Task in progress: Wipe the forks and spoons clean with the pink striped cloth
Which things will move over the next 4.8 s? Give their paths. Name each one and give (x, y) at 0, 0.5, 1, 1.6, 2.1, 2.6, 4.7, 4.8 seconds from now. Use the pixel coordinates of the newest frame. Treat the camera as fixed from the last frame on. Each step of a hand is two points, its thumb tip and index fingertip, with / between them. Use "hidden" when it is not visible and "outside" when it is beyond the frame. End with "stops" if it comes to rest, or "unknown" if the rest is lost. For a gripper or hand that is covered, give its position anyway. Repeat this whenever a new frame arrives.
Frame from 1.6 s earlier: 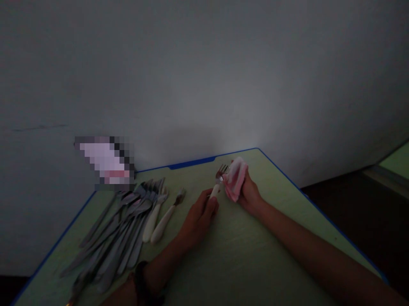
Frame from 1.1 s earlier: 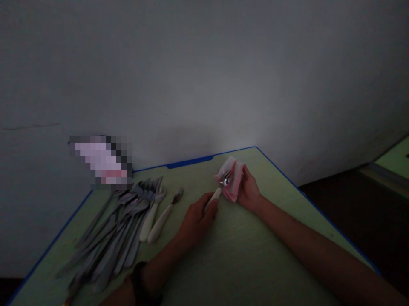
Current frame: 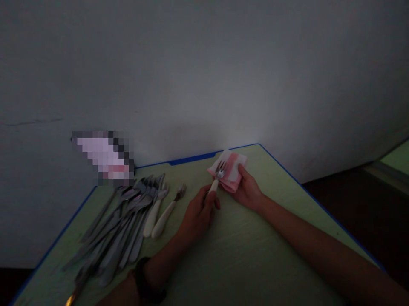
pink and white striped cloth: (229, 169) (226, 171) (227, 173) (223, 176) (227, 172) (223, 175) hidden (223, 176)
white-handled fork: (215, 183) (217, 186) (217, 186) (217, 189) (216, 186) (218, 190) stops
left hand: (216, 194)/(220, 193) (217, 195)/(221, 194) (217, 196)/(220, 193) (218, 197)/(221, 192) (218, 196)/(219, 191) (219, 199)/(222, 196) stops
right hand: (237, 166)/(223, 166) (234, 168)/(223, 168) (233, 169)/(222, 171) (226, 174)/(224, 177) (235, 165)/(224, 167) (226, 174)/(223, 179) unknown

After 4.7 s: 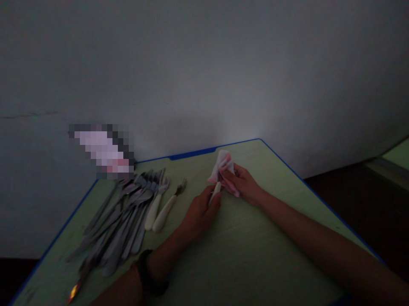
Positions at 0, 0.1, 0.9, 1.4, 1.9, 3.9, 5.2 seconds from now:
white-handled fork: (218, 186) (218, 186) (219, 186) (218, 186) (218, 186) (228, 182) (224, 182)
left hand: (221, 195)/(224, 190) (221, 195)/(224, 190) (221, 195)/(224, 193) (221, 194)/(224, 190) (221, 194)/(224, 190) (224, 199)/(228, 202) (224, 200)/(220, 215)

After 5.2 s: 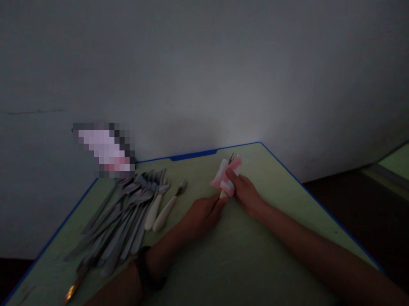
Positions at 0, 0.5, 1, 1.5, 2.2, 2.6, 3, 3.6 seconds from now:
pink and white striped cloth: (226, 175) (229, 206) (235, 198) (241, 194) (226, 198) (229, 194) (247, 191) (215, 197)
white-handled fork: (226, 183) (220, 197) (224, 195) (228, 196) (221, 195) (223, 192) (224, 188) (206, 192)
left hand: (226, 201)/(222, 216) (215, 187)/(214, 195) (216, 190)/(218, 205) (218, 193)/(218, 206) (213, 188)/(216, 198) (214, 188)/(216, 199) (207, 183)/(209, 195) (181, 179)/(197, 182)
right hand: (229, 173)/(226, 185) (222, 204)/(233, 210) (234, 203)/(240, 206) (241, 193)/(231, 184) (225, 205)/(221, 193) (229, 202)/(233, 196) (238, 191)/(240, 194) (210, 202)/(211, 197)

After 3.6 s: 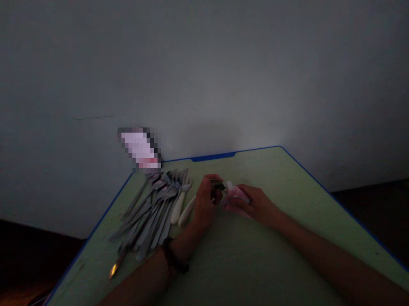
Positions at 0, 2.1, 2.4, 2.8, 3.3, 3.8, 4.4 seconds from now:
pink and white striped cloth: (236, 199) (239, 190) (240, 194) (249, 184) (235, 189) (236, 190) (240, 195)
white-handled fork: (228, 193) (231, 189) (234, 191) (242, 188) hidden hidden (234, 192)
right hand: (232, 203)/(232, 198) (236, 198)/(235, 189) (241, 191)/(235, 189) (256, 177)/(248, 183) (244, 191)/(234, 180) (239, 195)/(236, 188) (240, 198)/(240, 194)

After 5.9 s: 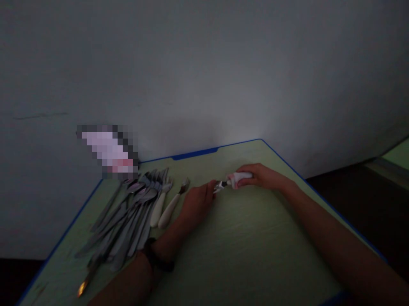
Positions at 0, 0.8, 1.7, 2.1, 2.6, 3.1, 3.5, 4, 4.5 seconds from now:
pink and white striped cloth: (239, 179) (236, 192) stops
white-handled fork: (228, 182) (216, 164) (259, 154) (260, 152) (265, 150) (266, 149) stops
left hand: (214, 185)/(217, 191) (200, 174)/(205, 190) (226, 196)/(228, 184) (225, 196)/(228, 185) (225, 196)/(227, 184) (223, 195)/(225, 184) (218, 192)/(220, 180) (215, 192)/(215, 179) (217, 192)/(216, 182)
right hand: (239, 186)/(237, 179) (236, 176)/(232, 157) (262, 157)/(260, 153) (265, 156)/(261, 152) (269, 157)/(267, 152) (272, 158)/(271, 147) (273, 157)/(268, 150) (261, 160)/(265, 149) (261, 160)/(265, 150)

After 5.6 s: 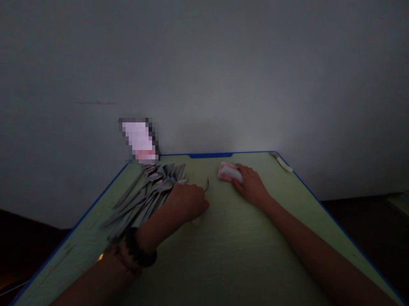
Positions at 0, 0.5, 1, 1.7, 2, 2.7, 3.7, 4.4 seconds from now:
pink and white striped cloth: (230, 173) (232, 169) (229, 168) (227, 165) (232, 164) (233, 165) (229, 174) (229, 170)
white-handled fork: (204, 193) (213, 182) (208, 177) (206, 178) (209, 180) (216, 178) (216, 180) (220, 187)
left hand: (205, 201)/(200, 205) (215, 188)/(217, 189) (208, 184)/(209, 178) (210, 183)/(207, 175) (209, 187)/(211, 175) (213, 186)/(216, 177) (218, 191)/(217, 186) (219, 196)/(225, 184)
right hand: (235, 180)/(236, 166) (239, 170)/(239, 164) (237, 169)/(237, 155) (226, 179)/(224, 170) (231, 173)/(229, 172) (244, 163)/(242, 161) (239, 166)/(233, 168) (230, 171)/(228, 170)

